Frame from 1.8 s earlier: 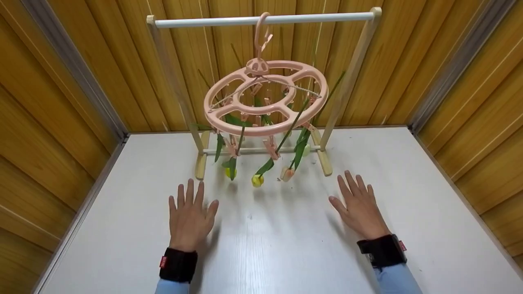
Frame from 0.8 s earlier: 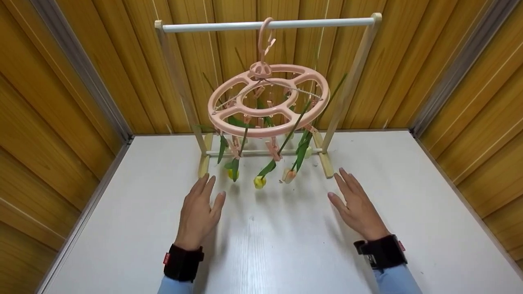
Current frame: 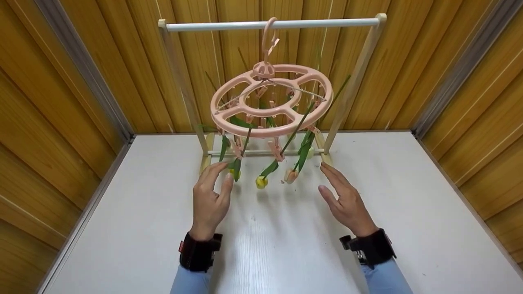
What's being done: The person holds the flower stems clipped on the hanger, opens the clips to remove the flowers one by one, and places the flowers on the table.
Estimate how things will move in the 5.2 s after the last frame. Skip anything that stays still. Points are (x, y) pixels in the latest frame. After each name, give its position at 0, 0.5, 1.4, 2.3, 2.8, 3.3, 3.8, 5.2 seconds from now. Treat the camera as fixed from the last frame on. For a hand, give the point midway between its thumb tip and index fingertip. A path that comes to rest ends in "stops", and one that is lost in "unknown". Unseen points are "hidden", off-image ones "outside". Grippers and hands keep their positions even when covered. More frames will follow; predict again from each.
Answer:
yellow tulip: (240, 159) (240, 159) (240, 159) (240, 159) (247, 160) (252, 164) stops
left hand: (235, 171) (240, 169) (244, 163) (247, 159) (251, 159) (257, 161) (260, 162) (264, 163)
right hand: (324, 179) (315, 175) (294, 175) (279, 169) (277, 166) (279, 166) (279, 166) (275, 158)

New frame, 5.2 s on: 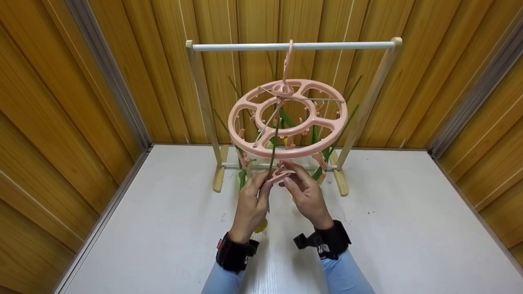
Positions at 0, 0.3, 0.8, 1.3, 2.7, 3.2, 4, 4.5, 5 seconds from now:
left hand: (278, 178) (278, 179) (279, 186) (282, 194) (277, 190) stops
right hand: (289, 172) (290, 172) (292, 172) (295, 172) (297, 174) stops

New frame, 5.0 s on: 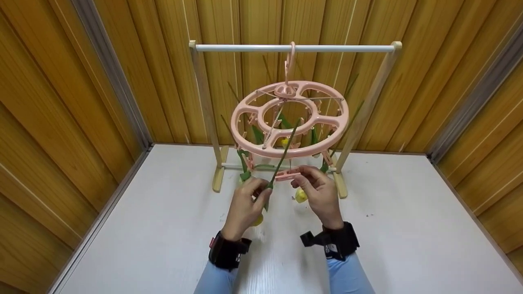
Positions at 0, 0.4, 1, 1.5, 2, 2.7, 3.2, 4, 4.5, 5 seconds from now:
yellow tulip: (273, 179) (272, 179) (269, 182) (262, 183) (248, 177) (225, 175) (214, 178) (203, 185) (199, 189) (198, 192)
left hand: (276, 192) (274, 192) (270, 196) (263, 197) (249, 193) (231, 188) (220, 190) (208, 192) (203, 196) (200, 201)
right hand: (301, 175) (301, 175) (298, 175) (297, 175) (298, 174) (290, 181) (284, 189) (284, 191) (273, 196) (264, 203)

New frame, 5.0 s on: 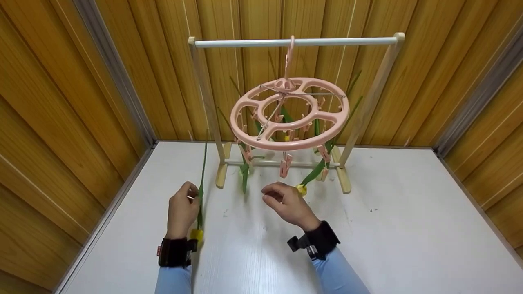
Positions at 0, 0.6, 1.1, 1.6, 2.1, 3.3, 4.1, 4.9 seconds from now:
yellow tulip: (201, 188) (201, 192) (202, 196) (203, 200) (203, 203) (206, 205) (211, 206) (204, 209)
left hand: (203, 197) (205, 204) (207, 208) (209, 213) (211, 217) (212, 215) (222, 221) (211, 221)
right hand: (266, 199) (256, 206) (249, 214) (244, 218) (241, 221) (245, 218) (251, 212) (259, 209)

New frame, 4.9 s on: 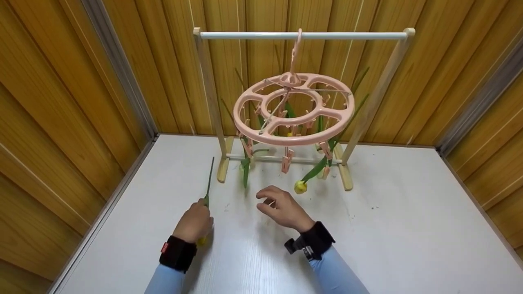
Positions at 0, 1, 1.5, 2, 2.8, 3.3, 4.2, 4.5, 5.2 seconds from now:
cream tulip: (246, 164) (246, 164) (246, 164) (247, 163) (257, 170) (267, 170) (278, 177) stops
left hand: (212, 215) (253, 186) (254, 163) (255, 159) (262, 162) (273, 168) (286, 173) stops
right hand: (260, 204) (282, 189) (280, 180) (274, 176) (278, 169) (288, 167) (292, 173) (294, 176) (298, 165)

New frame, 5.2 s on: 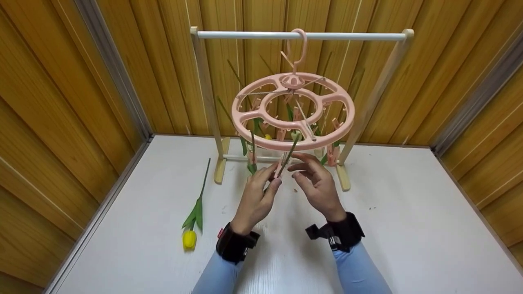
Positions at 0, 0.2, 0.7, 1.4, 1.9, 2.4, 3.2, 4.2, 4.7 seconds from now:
left hand: (285, 172) (284, 173) (283, 173) (286, 185) (287, 187) stops
right hand: (297, 166) (296, 165) (295, 166) (304, 168) (307, 170) stops

